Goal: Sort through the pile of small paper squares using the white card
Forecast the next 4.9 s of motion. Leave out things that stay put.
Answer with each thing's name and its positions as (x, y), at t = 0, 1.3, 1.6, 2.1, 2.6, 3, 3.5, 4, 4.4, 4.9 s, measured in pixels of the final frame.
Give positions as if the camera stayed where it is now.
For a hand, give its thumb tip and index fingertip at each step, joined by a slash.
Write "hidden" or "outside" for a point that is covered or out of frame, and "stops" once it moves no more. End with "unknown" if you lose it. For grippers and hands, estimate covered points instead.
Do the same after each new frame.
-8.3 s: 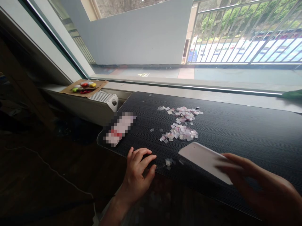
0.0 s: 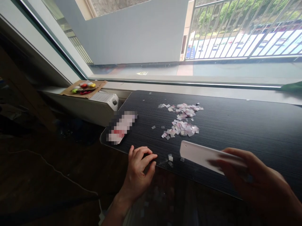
white plastic card: (212, 159) (205, 171) (204, 160) (202, 160) (215, 163) (219, 157) (215, 159) (212, 162) (215, 163) (210, 161)
small white paper square: (171, 158) (171, 158) (171, 158) (171, 159) (178, 159) (183, 160) (183, 159) (179, 158) (177, 158) (182, 161)
left hand: (151, 161)/(157, 157) (151, 161)/(157, 157) (151, 160)/(157, 157) (158, 162)/(167, 155) (157, 163)/(163, 155) (161, 163)/(168, 157) (176, 168)/(185, 162) (175, 167)/(183, 160) (173, 165)/(178, 157) (171, 164)/(177, 158)
right hand: (221, 163)/(218, 154) (216, 164)/(213, 161) (213, 159)/(213, 153) (207, 160)/(207, 154) (226, 163)/(226, 155) (225, 154)/(226, 148) (227, 158)/(226, 151) (225, 160)/(223, 153) (231, 165)/(228, 157) (218, 164)/(216, 155)

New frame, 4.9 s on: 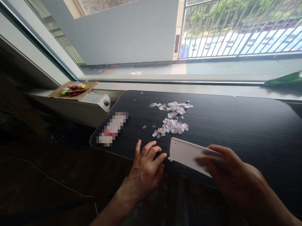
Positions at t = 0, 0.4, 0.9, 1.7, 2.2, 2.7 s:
white plastic card: (197, 157) (222, 161) (232, 163) (254, 177) (243, 173) hidden
small white paper square: (170, 159) (187, 158) (190, 161) (210, 178) (207, 182) hidden
left hand: (160, 162)/(167, 156) (157, 161)/(164, 156) (178, 159)/(183, 159) (158, 158)/(165, 157) (148, 158)/(152, 156) (146, 158)/(151, 156)
right hand: (203, 159)/(201, 151) (227, 159)/(227, 152) (240, 159)/(242, 152) (261, 170)/(257, 164) (253, 164)/(247, 163) unknown

